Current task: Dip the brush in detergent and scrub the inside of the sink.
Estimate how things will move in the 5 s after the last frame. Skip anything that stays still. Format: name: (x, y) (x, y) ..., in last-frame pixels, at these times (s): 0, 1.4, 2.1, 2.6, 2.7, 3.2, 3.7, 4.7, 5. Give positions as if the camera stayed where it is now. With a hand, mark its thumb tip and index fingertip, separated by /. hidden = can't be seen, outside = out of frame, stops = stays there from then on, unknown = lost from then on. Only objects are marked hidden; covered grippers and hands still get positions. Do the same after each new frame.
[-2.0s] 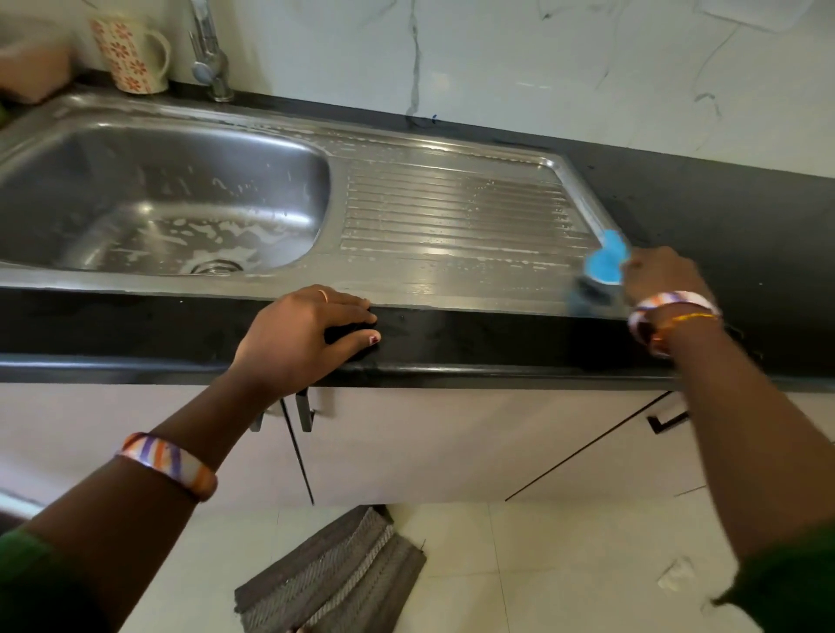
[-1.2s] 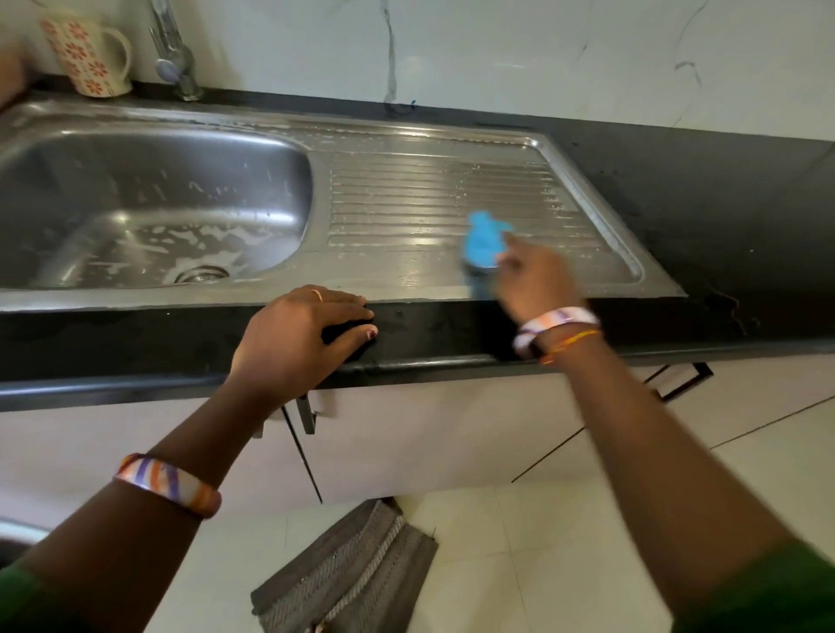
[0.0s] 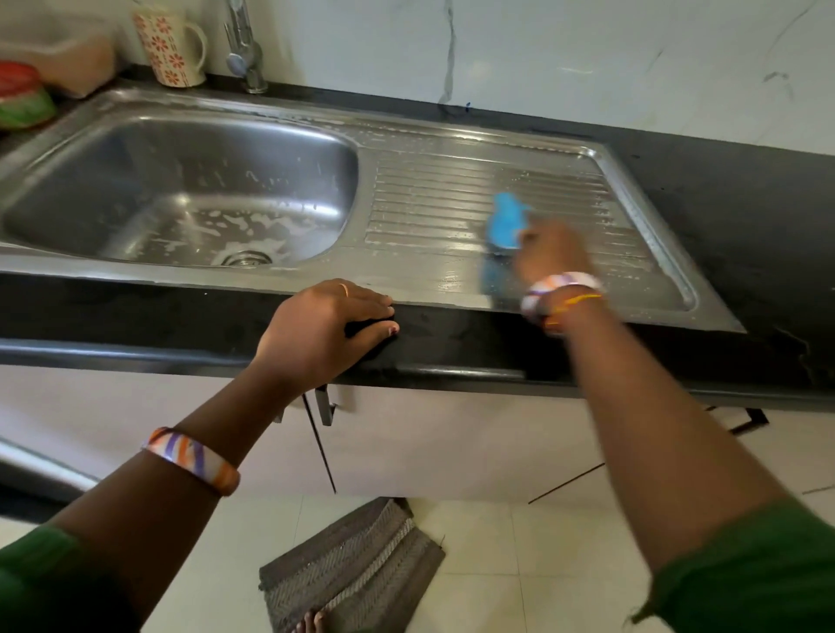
blue dish brush: (508, 224) (410, 222) (397, 239) (431, 260) (432, 258) (452, 265) (609, 285) (507, 244) (283, 245)
left hand: (394, 324)/(396, 312) (387, 329)/(391, 316) (386, 328)/(390, 318) (380, 330)/(386, 325) (380, 329)/(387, 325) (380, 329)/(388, 323) (386, 326)/(390, 322) (136, 272)/(144, 248) (136, 272)/(148, 263)
right hand: (533, 241)/(536, 234) (421, 229)/(416, 210) (445, 247)/(439, 227) (449, 281)/(448, 259) (480, 268)/(477, 250) (474, 285)/(473, 261) (605, 299)/(601, 280) (504, 244)/(515, 245) (303, 250)/(310, 230)

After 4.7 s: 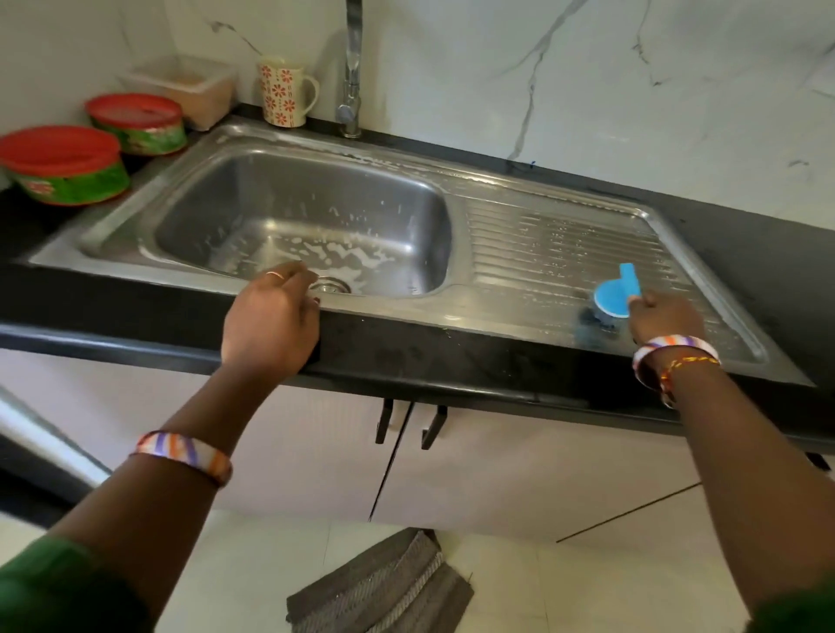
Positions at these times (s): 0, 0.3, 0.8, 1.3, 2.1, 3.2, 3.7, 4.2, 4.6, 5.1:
blue dish brush: (618, 295) (430, 282) (437, 271) (389, 288) (565, 308) (362, 262) (309, 260) (278, 260) (278, 255) (120, 224)
left hand: (307, 297)/(310, 275) (310, 297)/(313, 289) (308, 300)/(311, 311) (308, 303)/(304, 324) (313, 306)/(310, 324) (21, 252)/(36, 238) (13, 249)/(30, 241) (18, 250)/(32, 242) (21, 252)/(36, 240) (29, 258)/(41, 239)
right hand: (620, 296)/(621, 296) (454, 288)/(451, 270) (468, 279)/(465, 268) (407, 294)/(411, 281) (583, 315)/(592, 327) (395, 281)/(411, 286) (322, 259)/(339, 260) (311, 251)/(328, 256) (277, 241)/(278, 252) (129, 218)/(116, 213)

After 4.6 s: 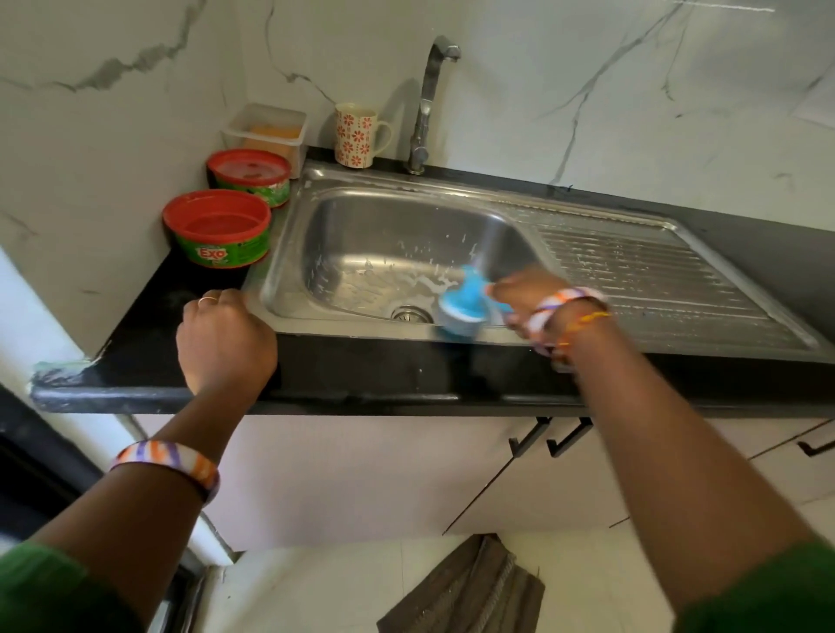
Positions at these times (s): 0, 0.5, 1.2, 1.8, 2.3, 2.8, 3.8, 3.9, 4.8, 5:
blue dish brush: (467, 301) (324, 285) (299, 283) (298, 281) (367, 289) (528, 299) (300, 262) (327, 242) (304, 123) (254, 141)
left hand: (233, 319)/(231, 306) (239, 324)/(233, 305) (235, 322)/(219, 286) (231, 321)/(224, 299) (234, 323)/(230, 311) (236, 330)/(229, 321) (237, 322)/(234, 306) (239, 314)/(235, 300) (235, 274)/(174, 255) (236, 276)/(181, 260)
right hand: (465, 289)/(467, 298) (336, 280)/(318, 276) (318, 269)/(305, 276) (322, 277)/(322, 294) (457, 284)/(449, 288) (476, 287)/(480, 309) (323, 248)/(321, 257) (335, 246)/(335, 256) (316, 125)/(301, 127) (269, 137)/(262, 140)

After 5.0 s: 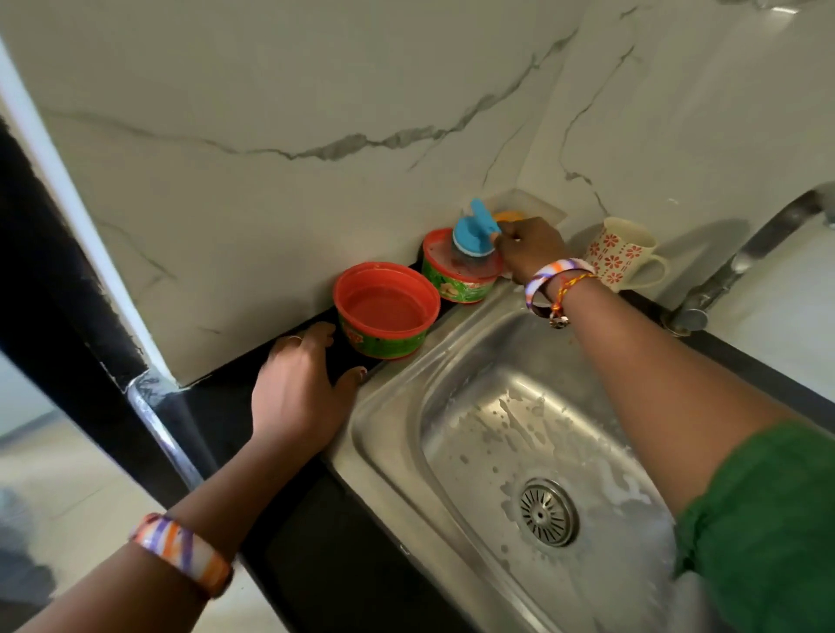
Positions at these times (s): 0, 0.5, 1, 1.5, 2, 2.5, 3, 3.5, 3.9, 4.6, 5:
blue dish brush: (478, 232) (523, 225) (492, 336) (439, 382) (455, 357) (503, 317) (495, 331) (491, 339) (481, 342) (460, 356) (419, 422)
large green Exo tub with red rim: (386, 309) (386, 309) (386, 307) (406, 297) (394, 304) (386, 308) stops
left hand: (359, 366)/(326, 323) (365, 366)/(327, 309) (362, 330)/(354, 301) (365, 309)/(378, 291) (348, 312)/(360, 297) (409, 389)/(401, 377) (396, 398)/(393, 390) (393, 399)/(395, 388) (393, 398)/(393, 391) (372, 390)/(382, 385) (355, 374)/(357, 369)
right hand: (493, 235)/(488, 234) (542, 236)/(523, 239) (498, 360)/(494, 362) (456, 413)/(450, 397) (496, 361)/(493, 347) (520, 327)/(509, 336) (509, 343)/(503, 362) (501, 351)/(496, 380) (495, 355)/(486, 369) (471, 370)/(460, 387) (440, 418)/(433, 436)

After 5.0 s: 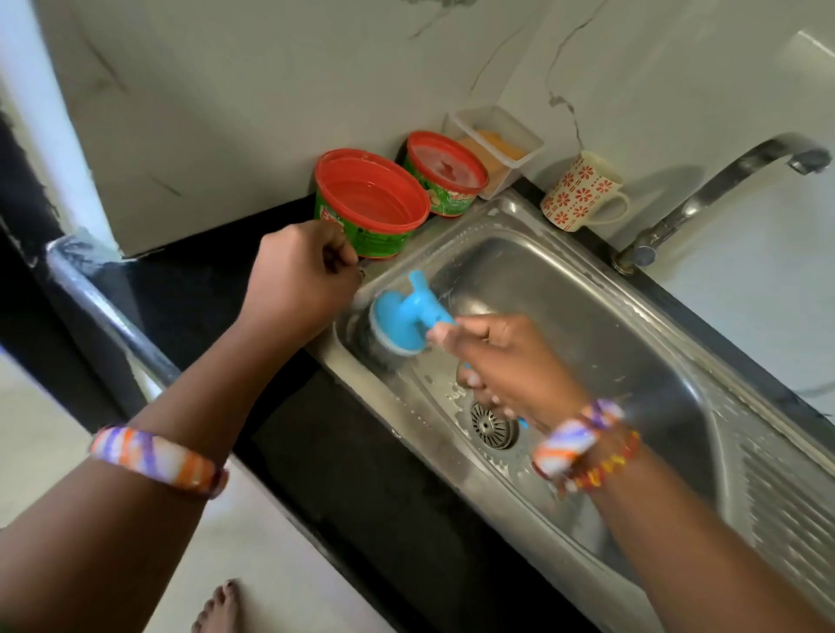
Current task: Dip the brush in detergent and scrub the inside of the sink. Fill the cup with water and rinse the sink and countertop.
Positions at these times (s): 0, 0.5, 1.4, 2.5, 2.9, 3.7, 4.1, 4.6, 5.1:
blue dish brush: (410, 317) (483, 266) (417, 285) (504, 227) (541, 216) (327, 260) (291, 235) (285, 247) (299, 262)
left hand: (339, 265)/(342, 261) (322, 299)/(336, 282) (306, 299)/(330, 278) (305, 296)/(330, 273) (298, 301)/(327, 281) (194, 340)/(202, 355) (204, 374)/(220, 378) (213, 336)/(225, 323) (603, 407)/(588, 401)
right hand: (434, 313)/(422, 332) (489, 273)/(483, 297) (438, 307)/(424, 311) (520, 234)/(514, 256) (556, 210)/(572, 195) (320, 269)/(295, 286) (275, 230)/(284, 256) (290, 328)/(293, 315) (605, 419)/(595, 404)

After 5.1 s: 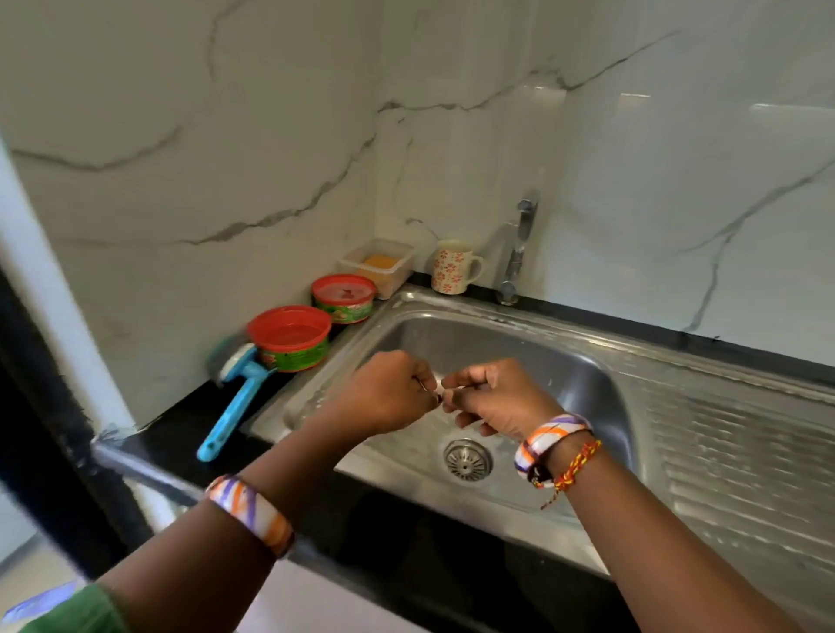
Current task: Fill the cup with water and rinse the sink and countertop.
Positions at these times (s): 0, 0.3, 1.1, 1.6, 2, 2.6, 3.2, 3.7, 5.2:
white mug with red flowers: (453, 268) (453, 268) (450, 265) (474, 307) (497, 292) (498, 291) (498, 305) (490, 318) (486, 345)
left hand: (439, 390)/(436, 392) (464, 380)/(462, 375) (439, 269)/(438, 273) (453, 255)/(452, 265) (519, 268)/(500, 271) (490, 284)/(492, 290) (491, 285)/(494, 289) (493, 285)/(497, 294) (492, 283)/(497, 296)
right hand: (443, 396)/(436, 391) (492, 386)/(485, 387) (454, 260)/(471, 259) (501, 276)/(496, 299) (524, 272)/(517, 287) (522, 268)/(513, 283) (526, 294)/(517, 304) (517, 310)/(508, 324) (508, 329)/(505, 342)

